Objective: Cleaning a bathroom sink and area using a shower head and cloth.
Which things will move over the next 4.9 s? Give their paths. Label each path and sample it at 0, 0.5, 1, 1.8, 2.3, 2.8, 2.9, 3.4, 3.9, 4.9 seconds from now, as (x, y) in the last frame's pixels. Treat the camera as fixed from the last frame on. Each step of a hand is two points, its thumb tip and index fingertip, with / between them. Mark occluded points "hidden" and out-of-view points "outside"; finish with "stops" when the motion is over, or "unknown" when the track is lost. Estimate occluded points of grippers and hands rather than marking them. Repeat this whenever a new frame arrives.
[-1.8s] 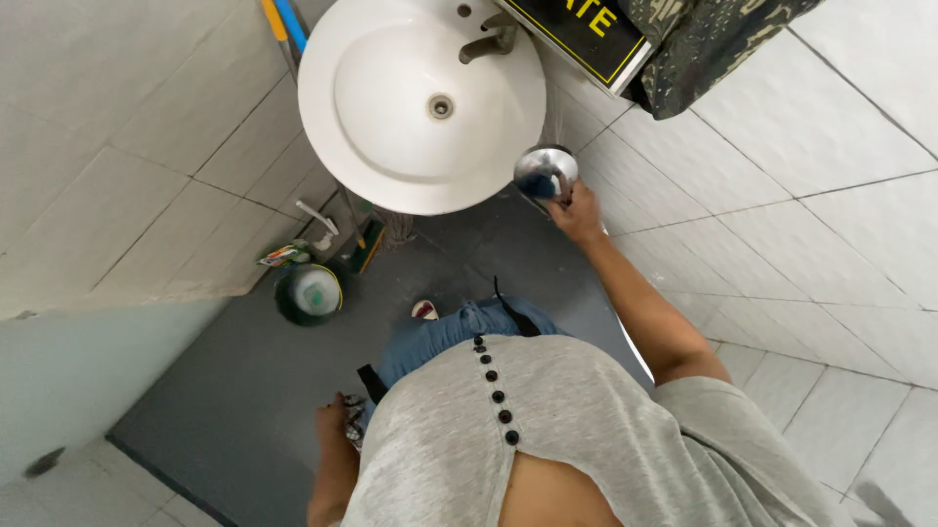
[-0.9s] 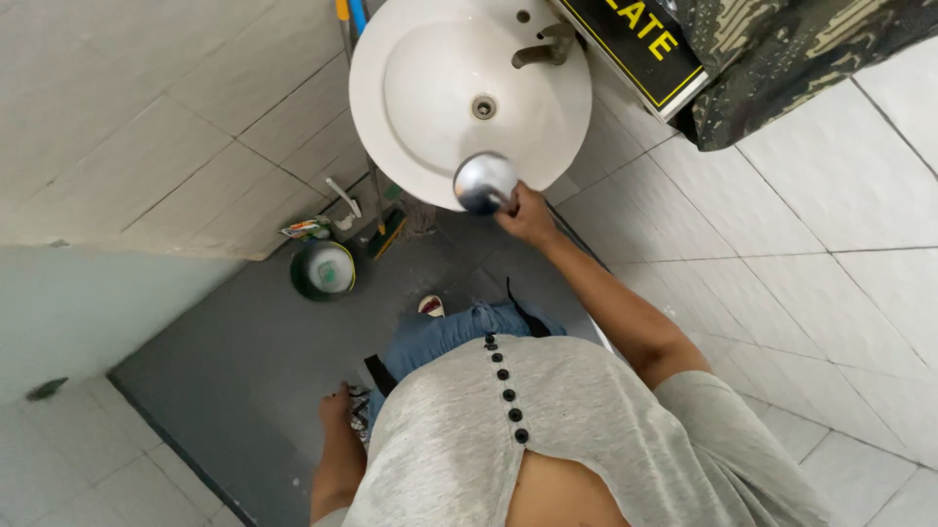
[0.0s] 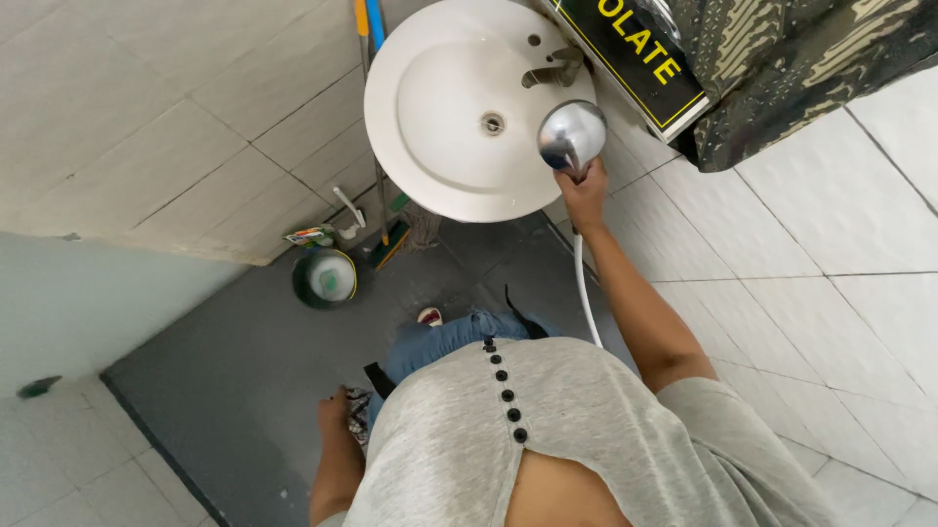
chrome handheld shower head: (572, 138) (575, 172) (551, 146) (614, 165) (624, 171) (574, 137) (549, 139) (524, 161) (505, 182) (493, 205)
black and white checkered cloth: (358, 414) (360, 407) (359, 405) (358, 412) (354, 395) (357, 407) (357, 411) (359, 419) (360, 410) (357, 411)
left hand: (346, 381)/(337, 398) (352, 373)/(342, 389) (352, 369)/(338, 385) (350, 377)/(342, 395) (348, 360)/(333, 373) (350, 372)/(339, 388) (348, 374)/(340, 390) (350, 386)/(347, 392) (349, 375)/(335, 391) (346, 375)/(331, 392)
right hand: (558, 168)/(575, 166) (569, 203)/(585, 197) (535, 178)/(548, 166) (597, 189)/(617, 187) (600, 200)/(619, 198) (553, 173)/(567, 159) (542, 172)/(556, 162) (526, 194)/(544, 186) (514, 210)/(532, 199) (512, 228)/(524, 213)

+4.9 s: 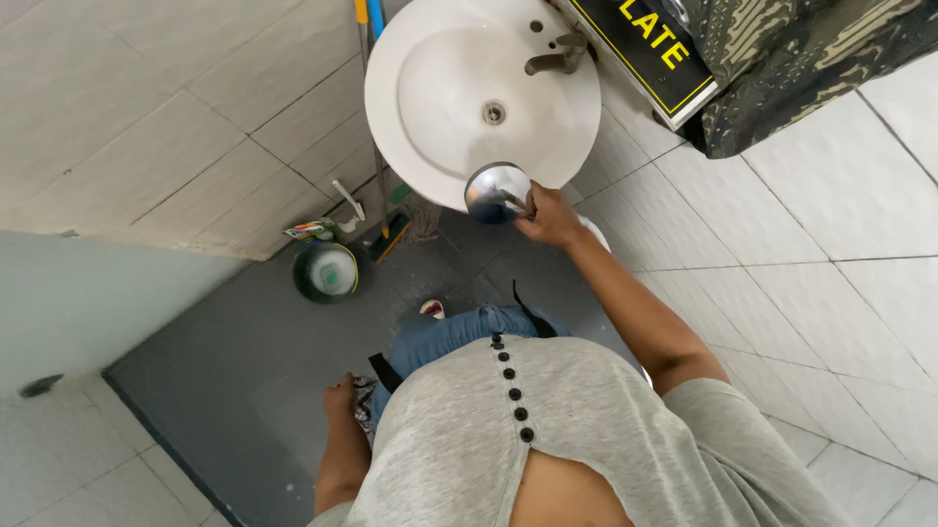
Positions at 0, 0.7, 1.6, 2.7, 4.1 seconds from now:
chrome handheld shower head: (498, 195) (557, 227) (468, 262) (557, 237) (542, 228)
black and white checkered cloth: (363, 404) (364, 400) (325, 409) (386, 403) (544, 312)
left hand: (352, 368)/(337, 385) (357, 365)/(347, 379) (321, 373)/(305, 386) (382, 367)/(365, 372) (566, 291)/(569, 265)
right hand: (518, 218)/(530, 203) (565, 246)/(582, 241) (485, 284)/(493, 270) (565, 264)/(583, 248) (549, 257)/(563, 238)

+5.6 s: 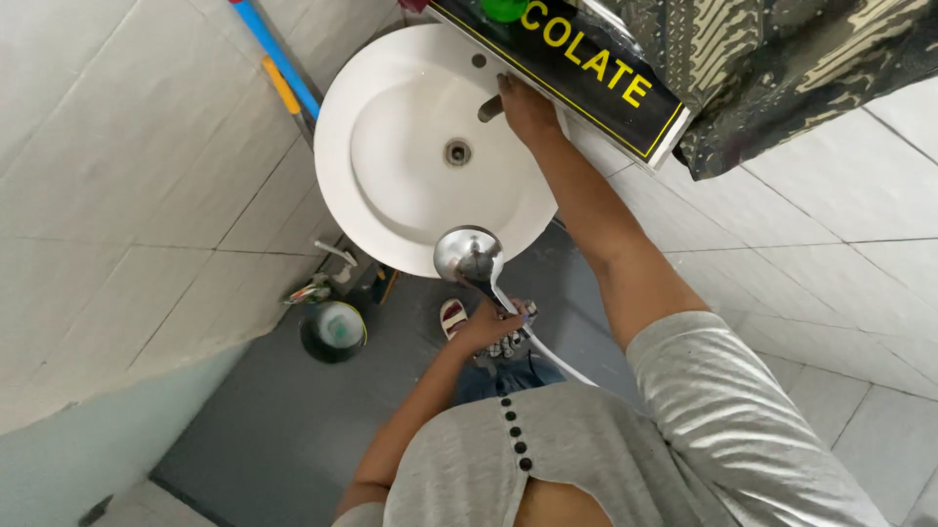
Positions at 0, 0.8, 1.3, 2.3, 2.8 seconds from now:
chrome handheld shower head: (471, 259) (504, 249) (502, 216) (499, 144) (785, 352)
black and white checkered cloth: (507, 334) (515, 299) (525, 281) (546, 242) (682, 412)
left hand: (522, 321)/(522, 314) (520, 272)/(500, 282) unknown
right hand: (508, 96)/(502, 80) outside outside outside (782, 446)/(792, 425)

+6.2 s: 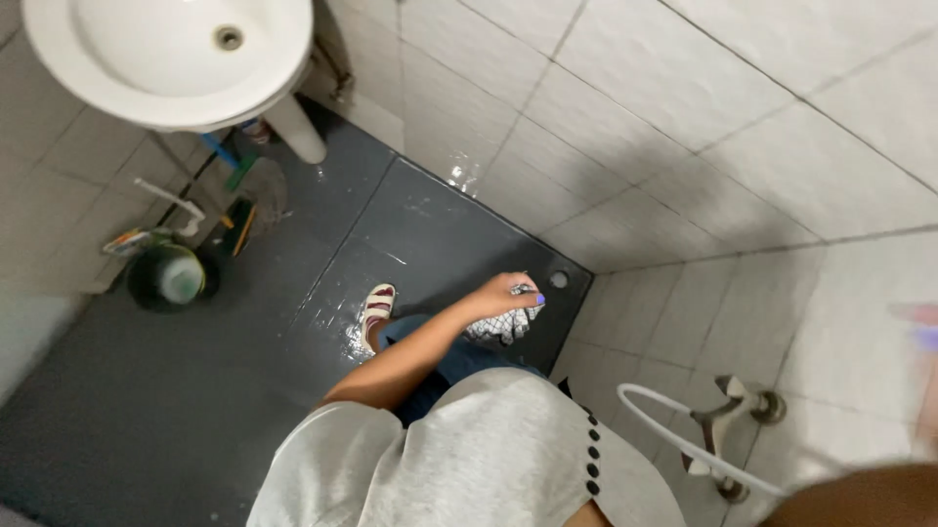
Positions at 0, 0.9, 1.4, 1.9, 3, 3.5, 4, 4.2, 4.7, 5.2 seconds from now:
black and white checkered cloth: (504, 316) (353, 248) (266, 216) outside (232, 65) (252, 78) (253, 65) (256, 71) (254, 68) (251, 65)
left hand: (536, 299)/(534, 294) (303, 253)/(301, 236) (170, 248)/(190, 245) (168, 229)/(177, 222) (170, 84)/(170, 96) (252, 137)/(219, 106) (267, 134)/(242, 91) (262, 151)/(237, 112) (256, 129)/(231, 94) (261, 121)/(234, 87)

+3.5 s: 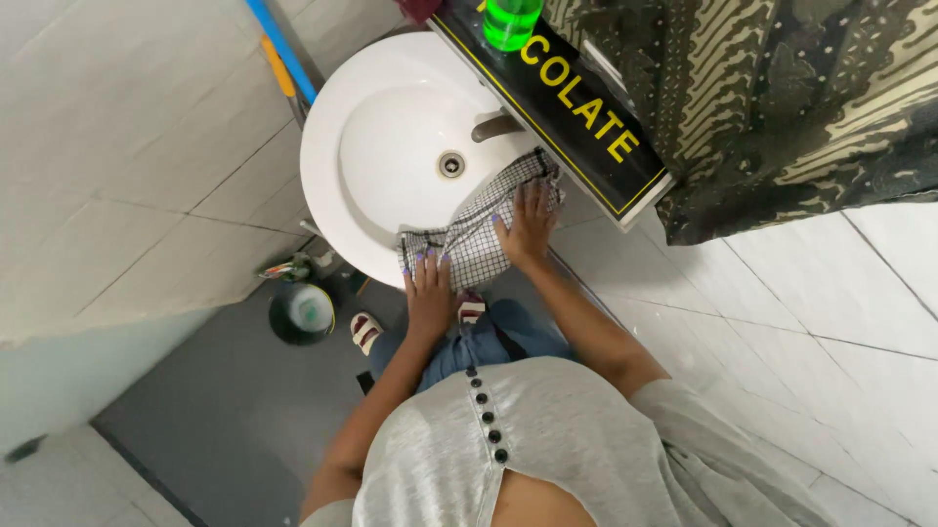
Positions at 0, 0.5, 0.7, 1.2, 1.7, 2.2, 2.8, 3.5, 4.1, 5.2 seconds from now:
black and white checkered cloth: (478, 234) (481, 219) (482, 225) (483, 224) (481, 220) (427, 249) (435, 246) (452, 247) (440, 245) (458, 227)
left hand: (463, 294)/(442, 259) (474, 289)/(467, 248) (467, 308)/(457, 269) (468, 286)/(457, 251) (474, 278)/(460, 242) (423, 271)/(403, 244) (429, 291)/(407, 260) (428, 291)/(403, 264) (413, 264)/(373, 242) (416, 230)/(372, 209)
right hand: (496, 216)/(524, 181) (504, 191)/(526, 152) (503, 219)/(522, 180) (502, 218)/(516, 179) (503, 198)/(520, 158) (447, 259)/(447, 238) (462, 260)/(456, 234) (492, 253)/(486, 221) (484, 251)/(485, 218) (498, 207)/(505, 171)

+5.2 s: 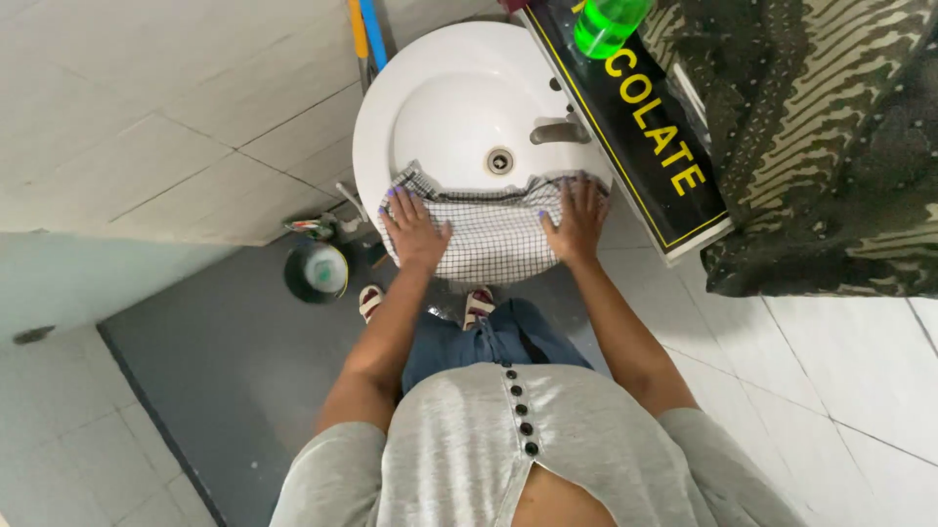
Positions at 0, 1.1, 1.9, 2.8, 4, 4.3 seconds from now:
black and white checkered cloth: (492, 231) (408, 204) (397, 151) (385, 180) (435, 82) (466, 76)
left hand: (450, 225)/(414, 194) (360, 230)/(339, 201) (357, 195)/(351, 164) (345, 183)/(339, 154) (395, 162)/(365, 129) (401, 161)/(366, 121)
right hand: (537, 221)/(553, 187) (380, 235)/(377, 199) (375, 187)/(400, 177) (375, 206)/(391, 189) (459, 68)/(475, 59) (508, 47)/(527, 45)

